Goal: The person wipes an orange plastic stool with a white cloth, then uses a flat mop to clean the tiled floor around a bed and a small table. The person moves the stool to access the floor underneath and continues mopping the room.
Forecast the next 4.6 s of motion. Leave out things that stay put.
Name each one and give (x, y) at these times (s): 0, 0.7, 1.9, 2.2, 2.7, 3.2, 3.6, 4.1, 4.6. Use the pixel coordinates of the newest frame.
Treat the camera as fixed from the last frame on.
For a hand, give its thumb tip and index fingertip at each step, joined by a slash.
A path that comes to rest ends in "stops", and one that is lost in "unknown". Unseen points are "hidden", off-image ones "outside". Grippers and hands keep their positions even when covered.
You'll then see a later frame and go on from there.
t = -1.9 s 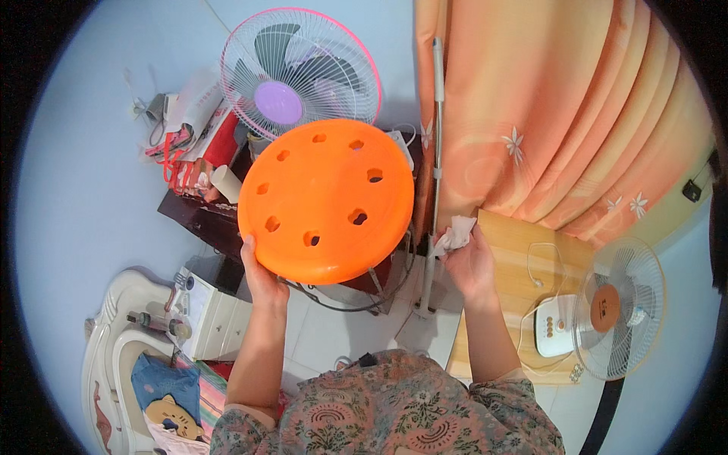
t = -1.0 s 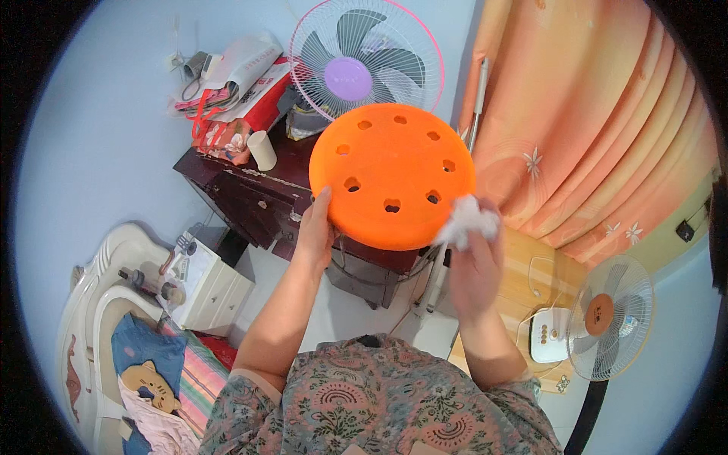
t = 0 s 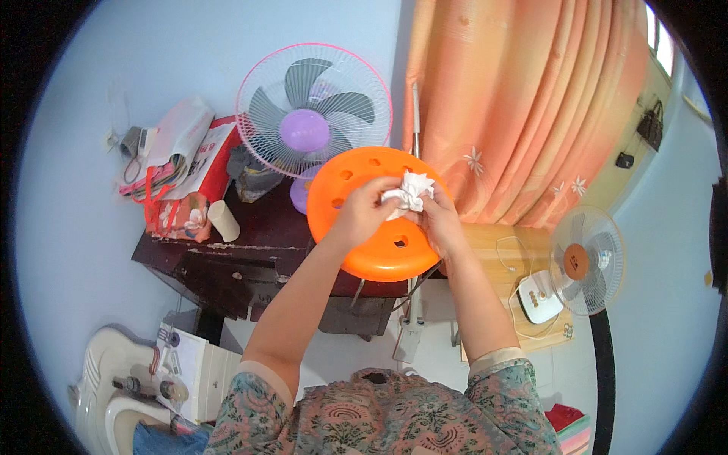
stacked orange stools with metal legs: (379, 227) (370, 213) (367, 201) (355, 202) (356, 202) (363, 205) (362, 211) (368, 215) (344, 230)
crumpled white cloth: (417, 188) (411, 168) (386, 165) (389, 163) (414, 165) (461, 301) (408, 301) (357, 327) (401, 304)
crumpled white cloth: (396, 201) (379, 187) (276, 265) (323, 267) (331, 268) (336, 248) (333, 250) (321, 240) (286, 272)
left hand: (398, 204)/(398, 177) (370, 182)/(376, 176) (262, 237)/(278, 245) (306, 236)/(336, 240) (307, 235)/(346, 235) (322, 202)/(338, 194) (321, 201)/(337, 191) (311, 190)/(327, 184) (272, 222)/(294, 213)
right hand: (423, 190)/(417, 176) (414, 171)/(422, 161) (384, 160)/(378, 157) (389, 157)/(381, 153) (416, 160)/(412, 153) (465, 295)/(467, 291) (423, 296)/(413, 291) (355, 326)/(352, 327) (407, 302)/(400, 299)

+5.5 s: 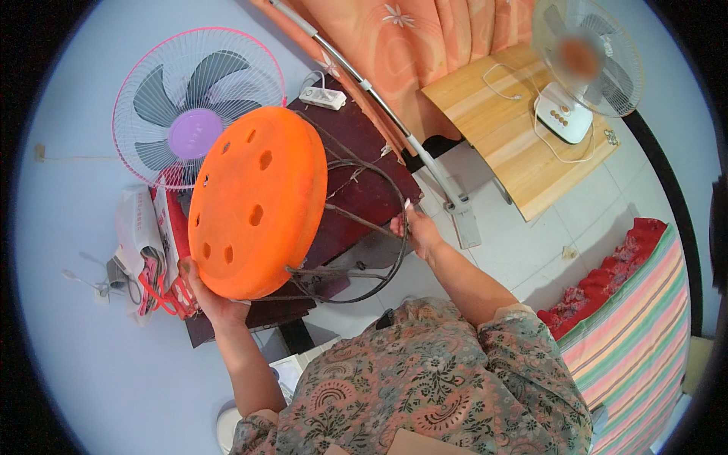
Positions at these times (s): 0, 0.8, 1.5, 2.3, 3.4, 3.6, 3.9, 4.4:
stacked orange stools with metal legs: (273, 210) (273, 213) (278, 211) (281, 230) stops
crumpled white cloth: (407, 209) (403, 221) (414, 225) (418, 229) (425, 256) (444, 241) (413, 208) (413, 266)
left hand: (193, 262)/(211, 239) (196, 268)/(208, 243) (198, 272)/(212, 245) (199, 272)/(206, 259) (198, 274)/(207, 248) (195, 274)/(203, 250) (195, 274)/(208, 246) (196, 274)/(210, 247)
right hand: (408, 209)/(398, 216) (402, 228)/(410, 229) (409, 220)/(400, 232) (422, 213)/(407, 226) (420, 254)/(420, 262) (439, 238)/(440, 240) (424, 209)/(415, 200) (420, 278)/(411, 271)

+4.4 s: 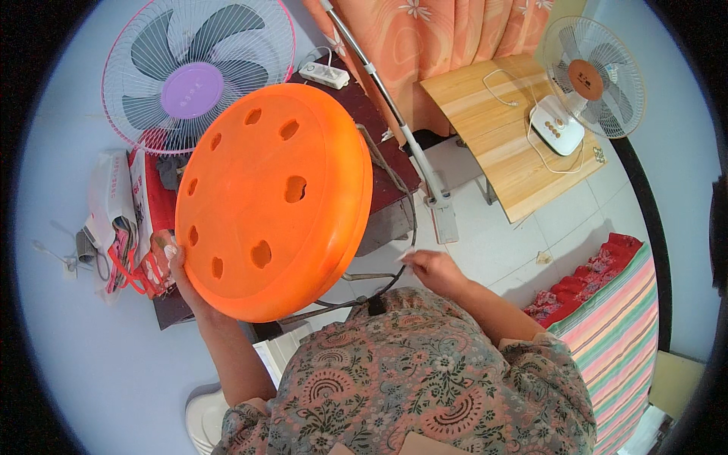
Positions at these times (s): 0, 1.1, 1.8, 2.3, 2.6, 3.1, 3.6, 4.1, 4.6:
stacked orange stools with metal legs: (282, 205) (280, 203) (279, 202) (277, 204) (277, 204) (301, 210) (342, 165) (348, 153) (318, 163)
crumpled white cloth: (407, 255) (385, 166) (374, 158) (401, 195) (412, 180) (432, 200) hidden hidden hidden
crumpled white cloth: (171, 251) (168, 242) (168, 240) (168, 241) (166, 238) (181, 224) (196, 212) (211, 201) (412, 255)
left hand: (179, 248)/(196, 217) (176, 243)/(194, 211) (179, 242)/(192, 208) (176, 240)/(195, 207) (176, 240)/(195, 206) (189, 247)/(207, 207) (234, 130)/(259, 121) (188, 189)/(194, 185) (411, 227)/(415, 216)
right hand: (413, 268)/(405, 260) (391, 165)/(387, 160) (383, 158)/(365, 139) (408, 194)/(402, 187) (419, 178)/(417, 176) (435, 195)/(429, 196) (455, 228)/(447, 231) (447, 233)/(442, 234) (426, 244)/(422, 244)

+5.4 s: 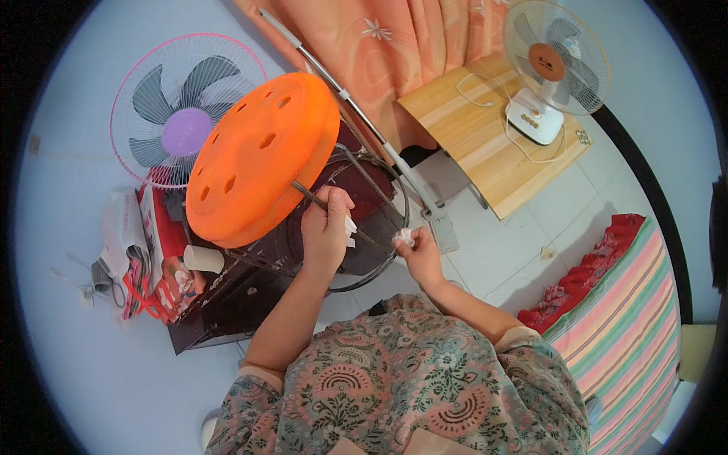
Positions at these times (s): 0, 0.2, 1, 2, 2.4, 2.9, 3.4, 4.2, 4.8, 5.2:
stacked orange stools with metal legs: (279, 176) (274, 177) (274, 181) (277, 187) (276, 194) (262, 202) (265, 199) (285, 164) (279, 174) (275, 178)
crumpled white cloth: (404, 238) (409, 240) (389, 221) (407, 218) (420, 211) (392, 224) (399, 261) (413, 277) (389, 290) (395, 288)
crumpled white cloth: (349, 232) (344, 233) (350, 250) (334, 257) (314, 277) (272, 289) (280, 287) (290, 251) (262, 277) (255, 281)
left hand: (336, 191)/(347, 209) (330, 191)/(343, 210) (337, 215)/(349, 229) (296, 239)/(334, 226) (274, 259)/(313, 240) (222, 263)/(264, 242) (227, 257)/(266, 234) (263, 197)/(305, 216) (265, 240)/(268, 222) (256, 246)/(261, 238)
right hand: (395, 242)/(407, 240) (404, 244)/(408, 237) (395, 226)/(392, 217) (404, 215)/(411, 220) (420, 206)/(417, 206) (394, 206)/(390, 215) (404, 247)/(396, 258) (413, 261)/(405, 268) (388, 279)/(385, 288) (389, 278)/(389, 288)

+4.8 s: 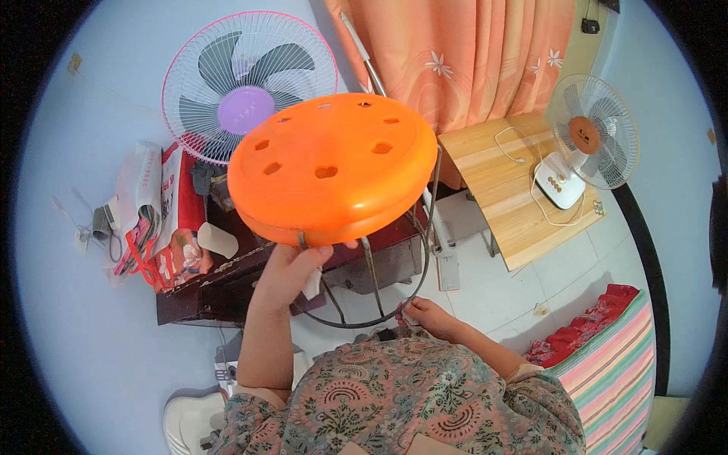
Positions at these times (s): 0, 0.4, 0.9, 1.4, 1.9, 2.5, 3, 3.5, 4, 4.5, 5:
stacked orange stools with metal legs: (336, 184) (329, 187) (322, 186) (325, 187) (351, 170) (491, 204) (554, 226) (562, 232) (577, 248) (597, 261) (586, 271)
crumpled white cloth: (404, 316) (409, 315) (413, 306) (415, 299) (411, 306) hidden hidden hidden hidden hidden hidden
crumpled white cloth: (313, 283) (303, 285) (303, 279) (310, 290) (324, 249) (392, 257) (467, 255) (467, 242) (495, 239) (517, 257) (497, 276)
left hand: (326, 248)/(330, 231) (313, 251)/(317, 244) (316, 239)/(319, 235) (320, 238)/(325, 226) (319, 161)/(337, 159) (461, 190)/(453, 171) (570, 223)/(550, 199) (555, 215)/(545, 208) (591, 220)/(570, 220) (596, 219)/(568, 247) (598, 235)/(563, 265)
right hand: (406, 306)/(400, 313) (406, 305)/(402, 314) (411, 295)/(409, 308) (415, 294)/(410, 301) (412, 300)/(410, 309) (452, 224)/(448, 220) (469, 220)/(467, 218) (498, 222)/(495, 222) (476, 312)/(475, 312) (535, 252)/(529, 255) (526, 219)/(521, 225)

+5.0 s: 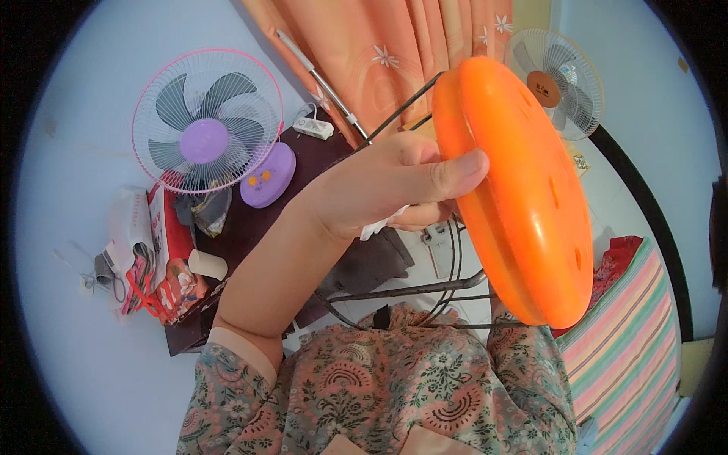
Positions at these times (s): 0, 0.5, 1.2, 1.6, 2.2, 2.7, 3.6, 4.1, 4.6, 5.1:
stacked orange stools with metal legs: (500, 199) (501, 199) (400, 174) (367, 181) (369, 181) (326, 177) (316, 169) (306, 168) (289, 169) (294, 184)
crumpled white cloth: hidden hidden hidden hidden hidden hidden (429, 241) (436, 229) (418, 232) (433, 186)
crumpled white cloth: (381, 224) (382, 214) hidden hidden hidden hidden (296, 246) (286, 247) (265, 248) (262, 258)
left hand: (487, 148)/(480, 202) (455, 138)/(464, 184) (275, 116)/(321, 112) (262, 139)/(298, 129) (321, 291)/(312, 279) (304, 247)/(325, 249) (241, 216)/(270, 233) (227, 218)/(255, 236) (208, 226)/(235, 244) (211, 238)/(231, 241)
right hand: (498, 186)/(494, 193) (504, 216)/(495, 223) (471, 236)/(458, 244) (463, 245)/(447, 255) (451, 256)/(436, 265) (430, 262)/(415, 268) (426, 246)/(428, 240) (440, 224)/(440, 221) (417, 225)/(415, 224) (430, 186)/(431, 185)

